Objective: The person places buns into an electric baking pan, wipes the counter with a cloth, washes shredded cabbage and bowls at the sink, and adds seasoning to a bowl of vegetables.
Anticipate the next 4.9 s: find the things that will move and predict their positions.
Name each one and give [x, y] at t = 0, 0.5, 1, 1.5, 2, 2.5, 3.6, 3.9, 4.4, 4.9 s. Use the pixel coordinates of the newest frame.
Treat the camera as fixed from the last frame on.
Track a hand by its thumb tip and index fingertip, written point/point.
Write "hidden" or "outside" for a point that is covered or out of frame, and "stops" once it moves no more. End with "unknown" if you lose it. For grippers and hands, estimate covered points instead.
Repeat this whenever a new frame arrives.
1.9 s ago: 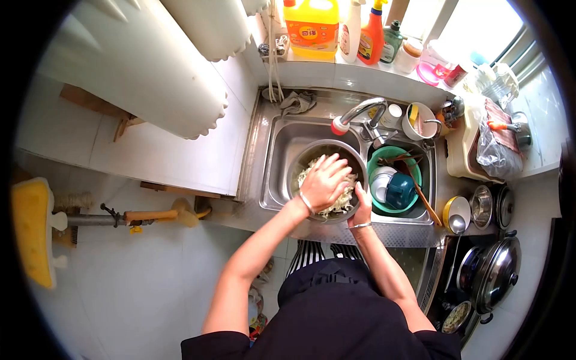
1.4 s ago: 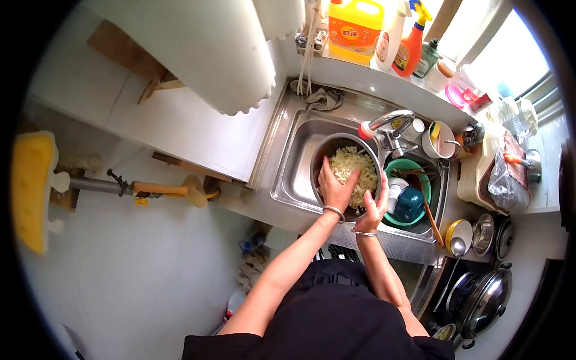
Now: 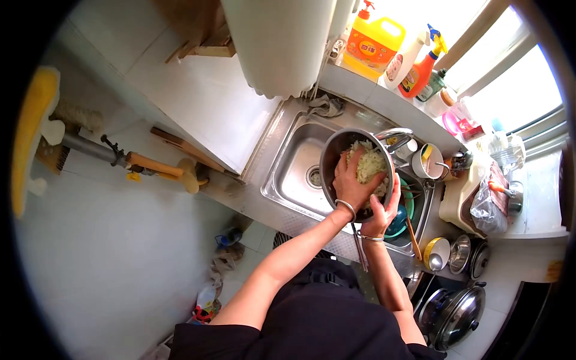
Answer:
large steel bowl of shredded cabbage: [357, 175] [367, 165] [365, 164] [355, 165] [330, 186] [331, 188] [335, 188] [332, 193] [330, 193] [325, 195]
left hand: [379, 176]/[358, 148] [387, 166]/[372, 142] [384, 164]/[364, 140] [377, 165]/[354, 141] [338, 194]/[326, 166] [339, 206]/[348, 191] [328, 226]/[336, 220] [333, 199]/[339, 192] [325, 195]/[331, 190] [329, 199]/[341, 199]
right hand: [374, 198]/[395, 175] [382, 198]/[410, 164] unknown

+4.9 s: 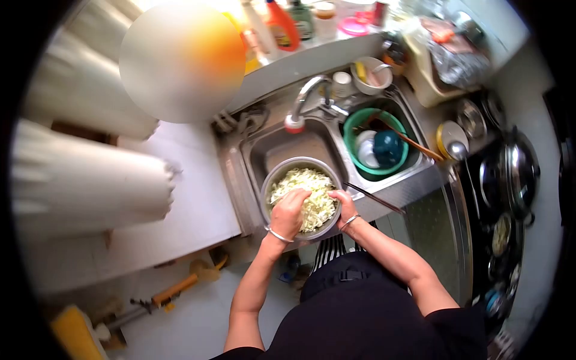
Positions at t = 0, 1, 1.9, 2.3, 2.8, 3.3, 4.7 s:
large steel bowl of shredded cabbage: [301, 198] [439, 283] [487, 314] [490, 301] [478, 319] [480, 313] [492, 315]
left hand: [300, 205]/[308, 197] [449, 299]/[456, 301] [487, 319]/[490, 320] [489, 299]/[497, 292] [480, 313]/[482, 306] [480, 308]/[483, 301] [497, 307]/[499, 302]
right hand: [330, 194]/[324, 188] [450, 293]/[447, 283] [479, 323]/[480, 315] [485, 310]/[484, 301] [474, 330]/[474, 322] [482, 320]/[479, 317] [494, 320]/[494, 317]

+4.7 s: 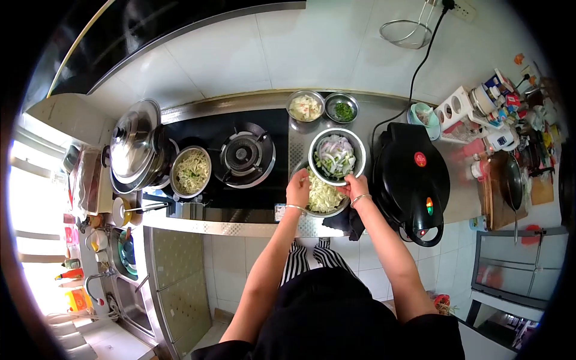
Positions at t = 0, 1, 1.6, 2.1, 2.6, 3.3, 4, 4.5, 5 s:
blue bowl with steel interior: [337, 157] [331, 169] [338, 167] [342, 167] [347, 167] [338, 169] [346, 163] [347, 168] [350, 167]
left hand: [306, 178]/[304, 169] [301, 165]/[304, 158] [325, 190]/[329, 178] [310, 204]/[317, 198] [327, 183]/[333, 172] [341, 181]/[343, 176] [325, 191]/[327, 189] [321, 194]/[324, 186] [317, 195]/[320, 191]
right hand: [346, 176]/[343, 173] [350, 182]/[357, 165] [354, 182]/[362, 165] [355, 186]/[363, 168] [357, 187]/[367, 171] [351, 190]/[357, 171] [358, 184]/[369, 166] [358, 189]/[370, 170] [357, 190]/[370, 173]

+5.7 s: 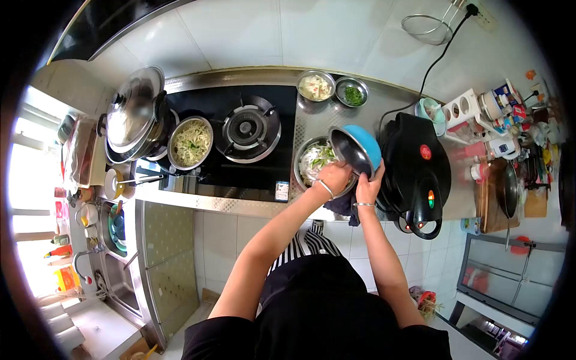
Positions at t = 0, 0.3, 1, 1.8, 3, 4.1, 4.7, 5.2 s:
blue bowl with steel interior: [355, 151] [354, 149] [361, 152] [322, 162] [110, 284] [103, 277] stops
chrome faucet lever: hidden hidden hidden hidden [85, 262] [96, 250] stops
left hand: [347, 174]/[348, 171] [322, 169]/[327, 163] [322, 173]/[326, 165] [290, 185]/[287, 173] [118, 290]/[119, 286] [108, 285]/[109, 282] stops
right hand: [365, 174]/[378, 155] [365, 171]/[376, 153] [371, 173]/[382, 155] [329, 188]/[324, 179] [103, 271]/[111, 272] [96, 242]/[100, 242] [97, 242]/[100, 243] [96, 249]/[105, 247]

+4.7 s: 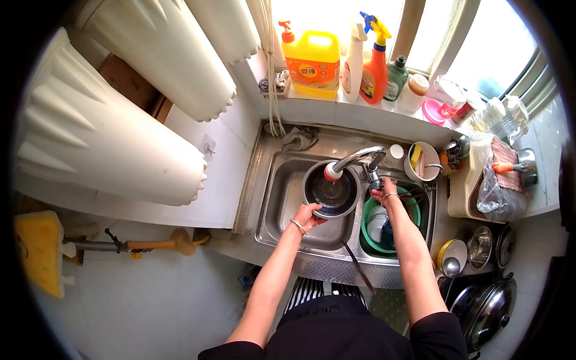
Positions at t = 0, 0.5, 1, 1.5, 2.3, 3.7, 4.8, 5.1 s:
blue bowl with steel interior: [331, 189] [327, 189] [326, 195] [316, 190] [317, 191] [310, 192] [321, 188] [321, 196]
left hand: [320, 205]/[324, 205] [317, 205]/[322, 205] [320, 174]/[326, 177] [320, 181]/[326, 171] [300, 200]/[288, 196] [298, 207]/[299, 200] [326, 195]/[325, 191] [329, 212]/[330, 208]
right hand: [382, 177]/[379, 181] [379, 185]/[373, 196] [337, 206]/[337, 201] [325, 204]/[327, 199] [332, 199]/[334, 189] [324, 197]/[325, 195] [333, 206]/[326, 204] [341, 198]/[337, 198]

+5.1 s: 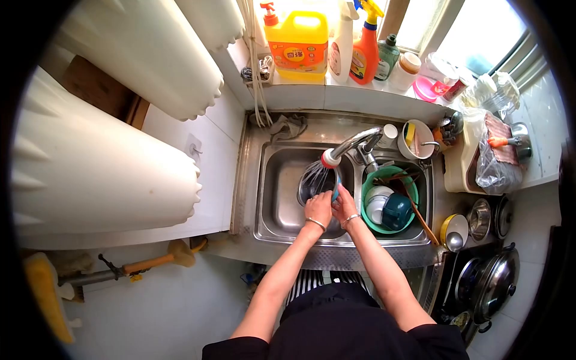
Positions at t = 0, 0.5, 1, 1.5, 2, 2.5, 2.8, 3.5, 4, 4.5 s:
blue bowl with steel interior: [319, 184] [318, 186] [320, 185] [311, 196] [311, 209] [295, 221] [364, 227] [499, 245] [493, 224] [489, 225]
left hand: [329, 200]/[330, 196] [312, 191]/[312, 185] [301, 186]/[308, 181] [305, 201]/[304, 194] [308, 223]/[307, 217] [276, 215]/[287, 209] [353, 246]/[366, 233] [478, 246]/[483, 225] [478, 215]/[480, 206] [472, 215]/[475, 204]
right hand: [340, 185]/[335, 185] [367, 176]/[379, 173] [374, 159]/[378, 158] [331, 208]/[334, 200] [323, 207]/[334, 201] [300, 231]/[309, 216] [369, 234]/[357, 230] [487, 253]/[484, 248] [482, 233]/[480, 238] [477, 235]/[479, 242]

